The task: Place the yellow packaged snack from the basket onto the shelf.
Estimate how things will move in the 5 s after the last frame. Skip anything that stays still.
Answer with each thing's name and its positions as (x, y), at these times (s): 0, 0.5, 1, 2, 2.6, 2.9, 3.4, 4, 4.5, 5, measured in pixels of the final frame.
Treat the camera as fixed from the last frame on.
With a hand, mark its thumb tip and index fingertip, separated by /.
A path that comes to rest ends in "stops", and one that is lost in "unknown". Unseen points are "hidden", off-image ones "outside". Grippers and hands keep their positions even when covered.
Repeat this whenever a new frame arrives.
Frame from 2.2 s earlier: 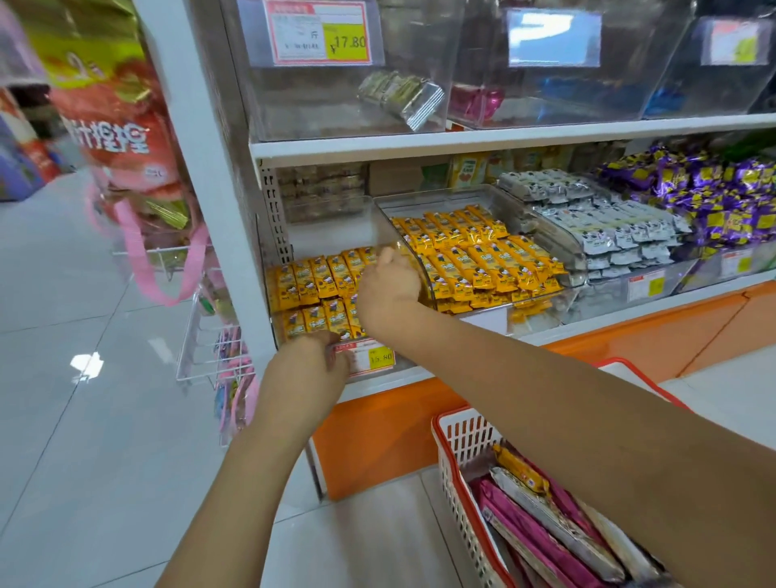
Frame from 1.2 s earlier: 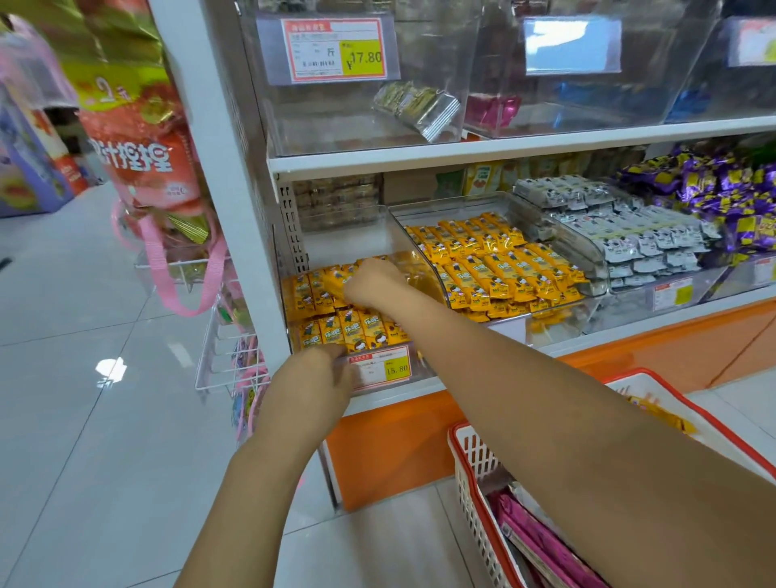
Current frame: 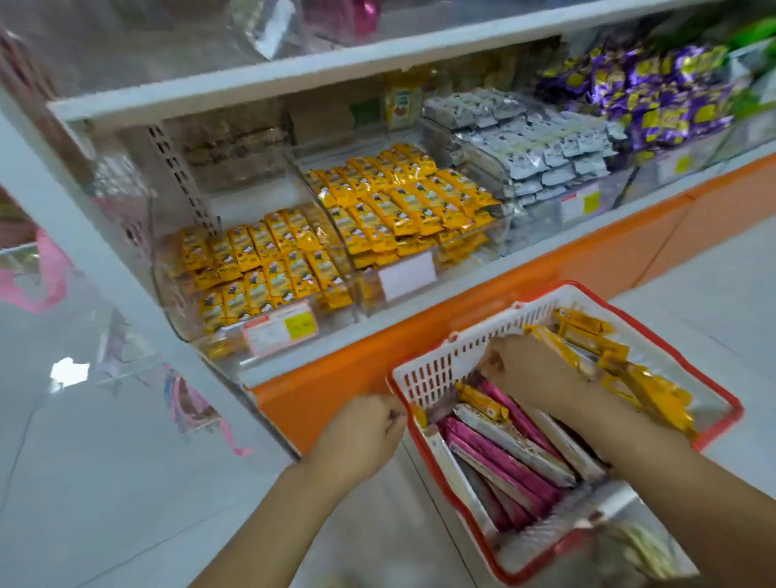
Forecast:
bunch of yellow snack packets: (552, 346) (550, 344) (544, 346) (353, 353) (258, 228) (231, 229) (218, 237) (224, 237) stops
bunch of yellow snack packets: (655, 394) (655, 394) (655, 394) (655, 394) hidden hidden hidden (669, 390) (625, 383) (533, 380)
left hand: (407, 413)/(404, 425) (432, 422)/(421, 440) (441, 418)/(429, 433) (367, 348)/(370, 300) (235, 321)/(241, 303) (229, 316)/(242, 300) (232, 307)/(252, 314) (432, 409)/(432, 406) (436, 422)/(429, 423) (525, 370)/(516, 371)
right hand: (484, 363)/(490, 362) (541, 362)/(574, 331) (537, 363)/(551, 346) (363, 368)/(351, 326) (250, 240)/(259, 206) (218, 235)/(238, 218) (216, 220)/(233, 241) (569, 370)/(581, 342) (672, 417)/(667, 401) (539, 394)/(508, 378)

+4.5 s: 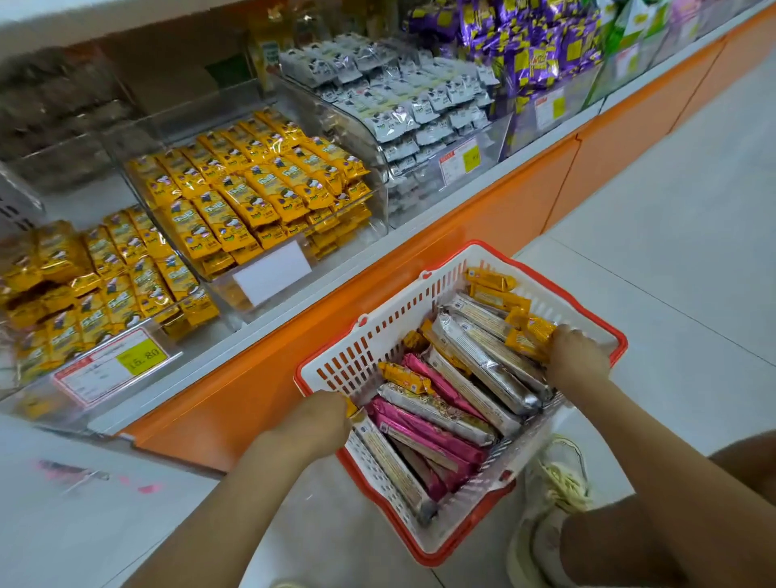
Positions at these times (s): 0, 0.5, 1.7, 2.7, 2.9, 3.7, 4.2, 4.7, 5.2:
bunch of yellow snack packets: (531, 333) (418, 364) (215, 385) (18, 209) (66, 214) (98, 231) stops
bunch of yellow snack packets: hidden hidden hidden hidden hidden (427, 322) (491, 284) (478, 282) (488, 295)
left hand: (345, 417)/(341, 418) (394, 365)/(401, 359) (186, 385)/(210, 358) (38, 368)/(57, 345) (26, 363)/(47, 330) (195, 352)/(188, 400) (342, 415)/(338, 389) (349, 398)/(340, 405) (353, 398)/(350, 386)
right hand: (568, 361)/(565, 345) (414, 387)/(392, 369) (197, 373)/(206, 365) (8, 229)/(34, 171) (56, 221)/(67, 177) (197, 298)/(240, 315) (497, 302)/(511, 264) (486, 291)/(497, 274) (491, 296)/(501, 284)

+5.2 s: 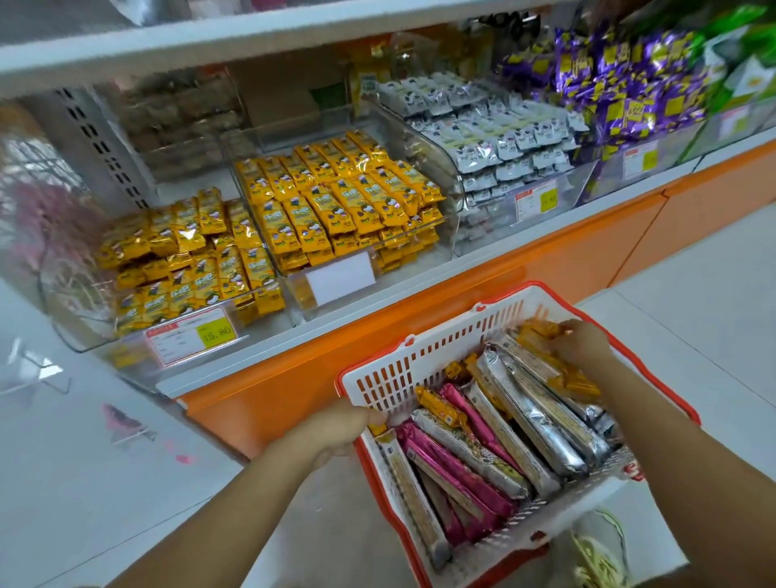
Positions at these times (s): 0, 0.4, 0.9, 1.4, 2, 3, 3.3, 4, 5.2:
bunch of yellow snack packets: (543, 339) (424, 405) (424, 381) (438, 369) (371, 356) (174, 169) (191, 180) (231, 203) (231, 203)
yellow snack packet: hidden hidden hidden hidden hidden hidden hidden (135, 273) (111, 304)
bunch of yellow snack packets: hidden (564, 384) (564, 384) (564, 384) (564, 384) hidden hidden hidden (534, 336)
left hand: (390, 415)/(388, 403) (400, 423)/(373, 375) (395, 400)/(398, 388) (382, 388)/(385, 377) (379, 358)/(392, 349) (156, 317)/(171, 303) (153, 316)/(172, 296) (93, 322)/(120, 312) (372, 417)/(362, 427)
right hand: (547, 341)/(559, 331) (436, 400)/(423, 397) (464, 390)/(425, 372) (471, 350)/(463, 326) (402, 385)/(409, 324) (188, 188)/(191, 170) (198, 201)/(210, 192) (139, 275)/(159, 274) (544, 369)/(544, 333)

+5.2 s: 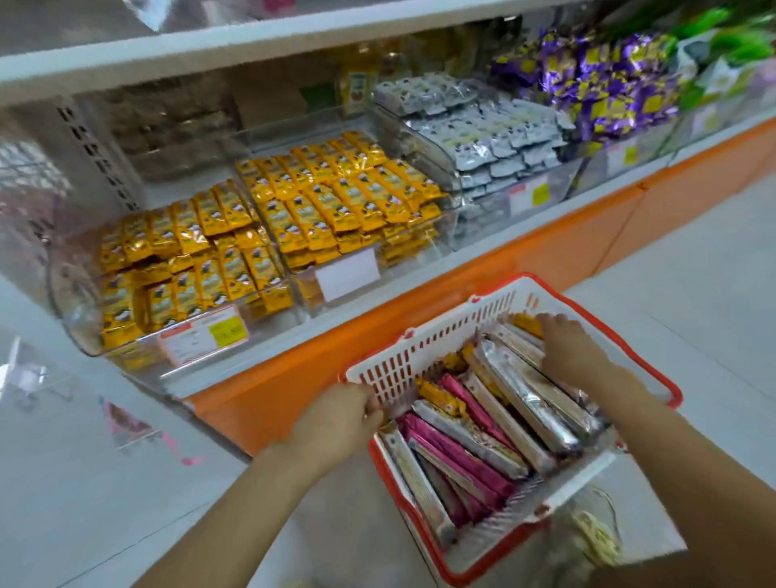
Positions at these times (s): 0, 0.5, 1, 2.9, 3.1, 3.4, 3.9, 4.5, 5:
bunch of yellow snack packets: (527, 325) (535, 314) (514, 323) (341, 342) (298, 302) (172, 265) (151, 286) (165, 293) (165, 293)
right hand: (540, 355)/(538, 321) (546, 320)/(559, 327) (508, 323)/(531, 320) (333, 390)/(357, 321) (291, 342)/(300, 266) (176, 282)/(185, 239) (164, 295)/(163, 277) (425, 349)/(426, 346) (446, 365)/(462, 336)

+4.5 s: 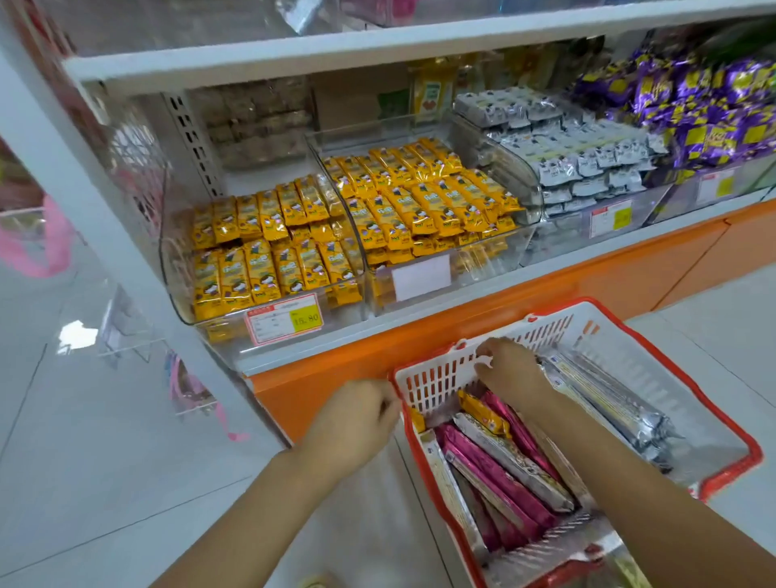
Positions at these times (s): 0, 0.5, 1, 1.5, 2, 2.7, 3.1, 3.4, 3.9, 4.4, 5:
yellow snack packet: hidden hidden hidden hidden (494, 410) (485, 407) (510, 376) (473, 348) (416, 335) (413, 341) (352, 316)
yellow snack packet: hidden hidden hidden hidden (461, 366) (453, 363) (480, 310) (514, 273) (514, 305) (448, 325) (433, 232)
left hand: (399, 398)/(395, 412) (418, 427)/(420, 427) (429, 426)/(421, 426) (430, 436)/(424, 436) (456, 380)/(424, 334) (439, 346)/(484, 394) (457, 327)/(525, 385) (476, 347)/(500, 354) (431, 351)/(433, 331) (434, 353)/(437, 333) (370, 310)/(381, 295)
right hand: (481, 363)/(480, 359) (493, 382)/(512, 354) (500, 386)/(509, 372) (518, 367)/(511, 365) (497, 373)/(496, 368) (500, 358)/(483, 352) (529, 319)/(494, 310) (560, 278)/(505, 273) (507, 257)/(521, 271) (414, 272)/(450, 288) (460, 219)/(461, 223)

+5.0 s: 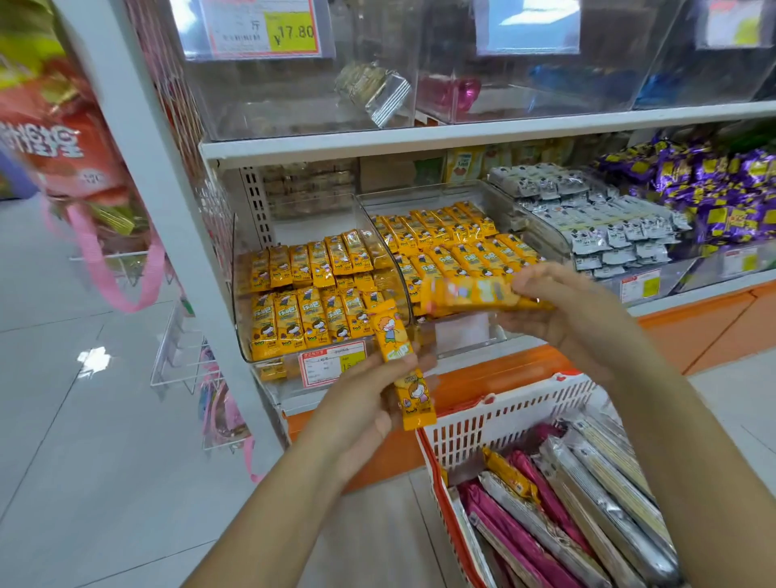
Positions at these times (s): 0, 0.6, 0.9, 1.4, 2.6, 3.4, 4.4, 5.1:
yellow snack packet: (510, 475) hidden hidden hidden (492, 456) hidden (535, 416) (512, 378)
yellow snack packet: (440, 474) (440, 474) (440, 474) (440, 474) (440, 474) (441, 473) (469, 391) (432, 387)
yellow snack packet: (401, 365) (367, 336) (321, 288) (332, 296) (337, 311) stops
yellow snack packet: (479, 292) (399, 327) (352, 278) (353, 285) (359, 306) stops
left hand: (423, 362)/(430, 347) (399, 344)/(401, 330) (348, 297)/(358, 298) (310, 343)/(307, 323) (450, 461)/(444, 419) (436, 462)/(436, 436) (481, 408)/(474, 400) (423, 359)/(461, 375)
right hand: (508, 284)/(509, 288) (379, 388)/(403, 312) (329, 319)/(356, 249) (333, 314)/(339, 279) (499, 457)/(500, 447) (436, 475)/(430, 469) (503, 380)/(508, 396) (494, 356)/(500, 380)

